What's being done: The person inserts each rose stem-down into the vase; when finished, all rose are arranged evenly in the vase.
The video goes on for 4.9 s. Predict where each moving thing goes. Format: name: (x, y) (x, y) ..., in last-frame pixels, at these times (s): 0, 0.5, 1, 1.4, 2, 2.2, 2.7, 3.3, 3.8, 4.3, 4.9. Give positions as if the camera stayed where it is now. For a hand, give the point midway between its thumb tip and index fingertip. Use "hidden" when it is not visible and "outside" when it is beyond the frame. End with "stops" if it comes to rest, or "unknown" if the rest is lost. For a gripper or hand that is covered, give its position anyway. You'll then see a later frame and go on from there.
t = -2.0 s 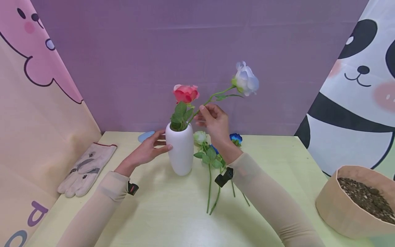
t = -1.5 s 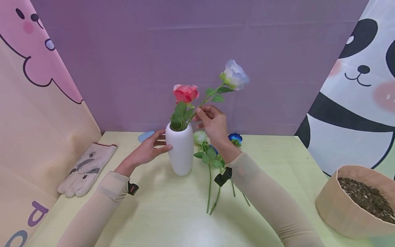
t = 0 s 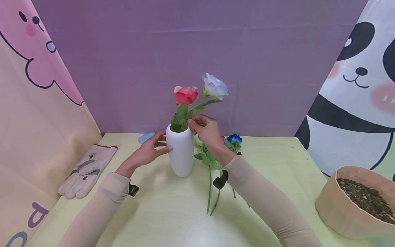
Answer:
right hand: (196, 121) (195, 122) (195, 121) (197, 123) (212, 129) (215, 131) (225, 139) (235, 143) (239, 146) (243, 154) (245, 161)

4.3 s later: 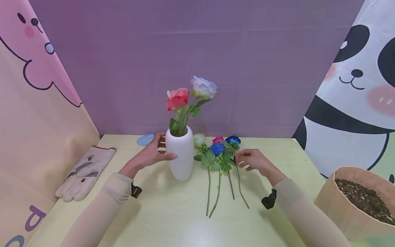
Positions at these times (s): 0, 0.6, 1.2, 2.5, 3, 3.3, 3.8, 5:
dark blue rose: (233, 143) (233, 143) (233, 144) (242, 138) (242, 132) (248, 125) (257, 119) (270, 113)
right hand: (242, 155) (244, 162) (243, 165) (245, 158) (245, 151) (245, 146) (245, 139) (246, 127)

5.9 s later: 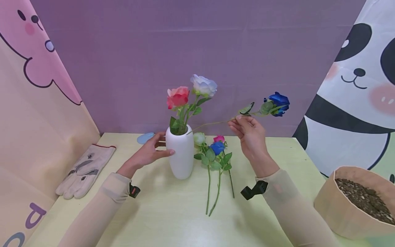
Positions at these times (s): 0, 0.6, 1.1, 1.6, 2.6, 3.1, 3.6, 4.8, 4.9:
dark blue rose: (272, 106) (268, 102) (253, 99) (240, 98) (223, 94) (220, 92) (209, 90) (196, 92) (195, 92)
right hand: (243, 117) (236, 116) (226, 117) (216, 119) (203, 120) (203, 118) (198, 119) (195, 121) (195, 121)

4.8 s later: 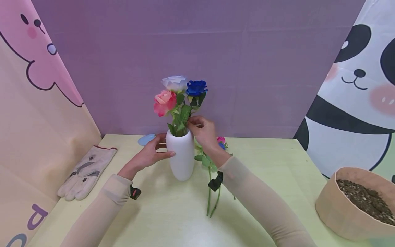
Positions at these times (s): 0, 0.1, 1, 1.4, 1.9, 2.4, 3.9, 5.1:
right hand: (195, 122) (195, 123) (208, 126) (218, 132) (228, 139) (236, 147) (238, 160) (236, 160)

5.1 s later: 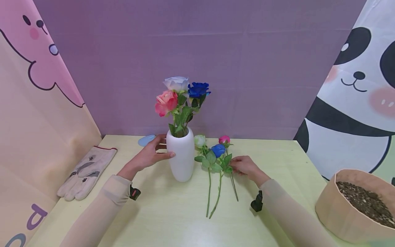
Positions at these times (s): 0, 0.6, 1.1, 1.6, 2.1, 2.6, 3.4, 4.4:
bright pink rosebud: (225, 142) (235, 137) (240, 128) (246, 121) (252, 114) (258, 105) (260, 95) (242, 92)
right hand: (235, 161) (241, 157) (242, 151) (242, 145) (240, 136) (239, 126) (238, 115) (219, 115)

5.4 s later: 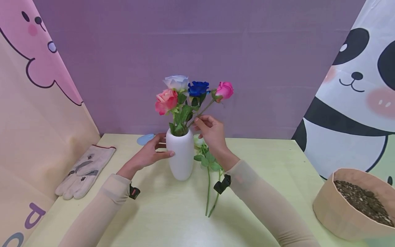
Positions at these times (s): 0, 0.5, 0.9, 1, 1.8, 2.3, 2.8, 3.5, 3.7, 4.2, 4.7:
bright pink rosebud: (221, 93) (218, 93) (215, 96) (215, 96) (206, 98) (201, 99) stops
right hand: (203, 120) (204, 118) (202, 119) (202, 119) (198, 120) (195, 123) (201, 125) (219, 139) (221, 146) (224, 159) (224, 169)

